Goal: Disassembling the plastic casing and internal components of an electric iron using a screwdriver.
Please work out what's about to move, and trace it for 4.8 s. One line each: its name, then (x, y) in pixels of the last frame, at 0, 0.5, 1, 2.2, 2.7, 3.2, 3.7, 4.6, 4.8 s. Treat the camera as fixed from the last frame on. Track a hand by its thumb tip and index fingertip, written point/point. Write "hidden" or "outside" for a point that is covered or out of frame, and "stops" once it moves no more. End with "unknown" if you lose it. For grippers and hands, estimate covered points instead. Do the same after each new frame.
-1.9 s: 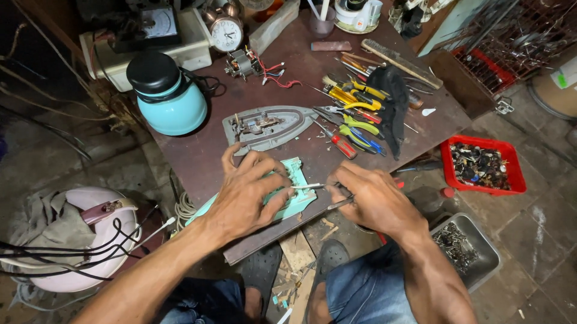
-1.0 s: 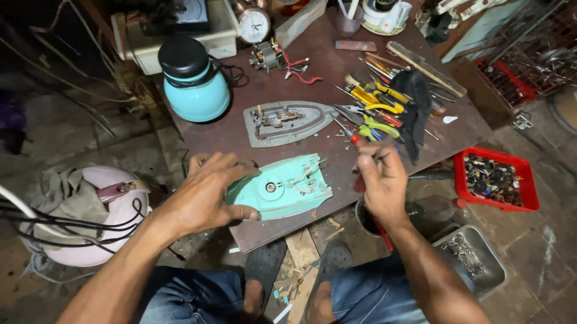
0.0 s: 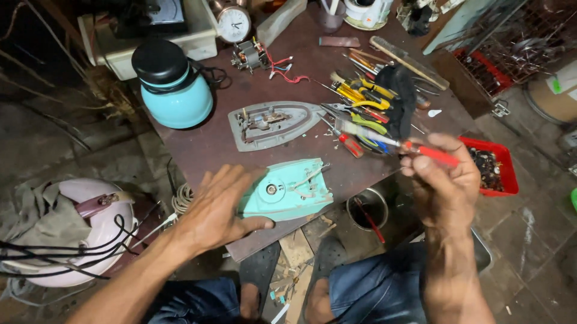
large red-handled screwdriver: (415, 148) (366, 159) (382, 155) (317, 195) (325, 195) (319, 200) (310, 202) (322, 197) (318, 201)
left hand: (272, 230)/(266, 170) (279, 229)/(275, 170) (291, 203)/(294, 183) (289, 203)/(285, 199) (285, 200)/(295, 188) (293, 191)/(290, 193) (288, 193)/(287, 201) (297, 196)/(291, 194) (297, 195)/(294, 192)
right hand: (417, 162)/(431, 140) (367, 171)/(392, 143) (375, 169)/(392, 138) (315, 197)/(307, 198) (321, 198)/(312, 195) (321, 199)/(307, 197) (311, 200)/(303, 197) (316, 201)/(302, 197) (316, 204)/(303, 202)

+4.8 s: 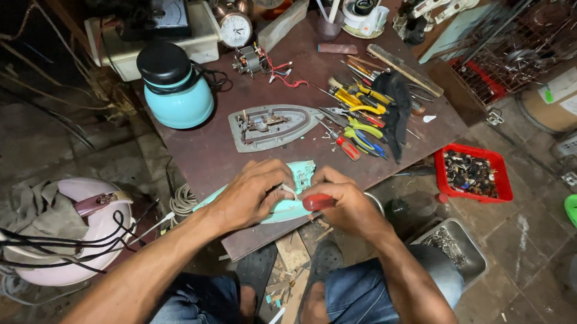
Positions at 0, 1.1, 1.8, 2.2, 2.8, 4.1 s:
large red-handled screwdriver: (316, 202) (315, 190) (314, 198) (315, 196) (310, 199) (310, 208)
left hand: (295, 194)/(292, 192) (289, 189)/(292, 185) (287, 193)/(290, 189) (288, 197)/(293, 193) (284, 204)/(289, 196) (291, 198)/(281, 205)
right hand: (314, 205)/(301, 202) (306, 199)/(304, 196) (307, 193)/(300, 198) (309, 195)/(302, 196) (309, 197)/(298, 198) (310, 216)/(303, 211)

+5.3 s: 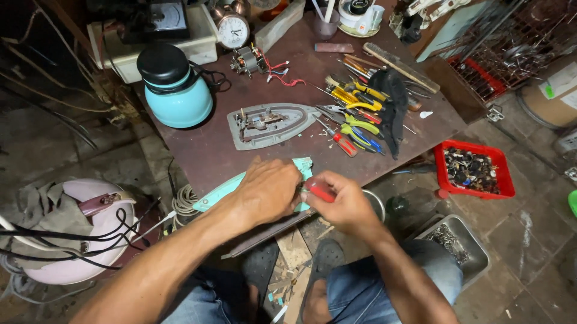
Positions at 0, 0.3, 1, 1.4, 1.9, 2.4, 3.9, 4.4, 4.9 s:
mint green plastic iron casing: (259, 187) (267, 189) (268, 189) (269, 187) (268, 185) (269, 189) (267, 181) (270, 185) (271, 184)
large red-handled screwdriver: (317, 190) (391, 156) (338, 156) (332, 161) (323, 167) (327, 164) hidden (327, 159) (338, 164)
left hand: (291, 198)/(289, 201) (289, 204)/(293, 184) (279, 223)/(276, 165) (277, 222)/(275, 166) (277, 219)/(276, 164) (276, 220)/(280, 165) (276, 212)/(277, 157) (284, 216)/(281, 160) (285, 216)/(284, 164)
right hand: (306, 193)/(310, 186) (433, 142)/(375, 164) (368, 145)/(318, 169) (317, 165)/(348, 132) (347, 152)/(329, 160) (342, 152)/(319, 158) (338, 139)/(343, 162) (324, 143)/(327, 152) (356, 143)/(333, 162)

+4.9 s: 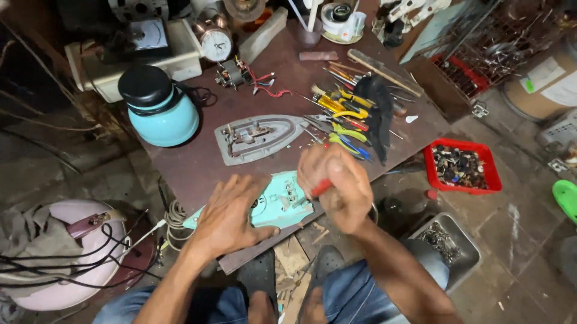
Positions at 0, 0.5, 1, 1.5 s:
large red-handled screwdriver: (319, 189) (322, 184) (312, 172) (311, 178)
right hand: (336, 168)/(315, 186) (311, 199)/(304, 163) (315, 178)/(309, 149) (311, 192)/(304, 156)

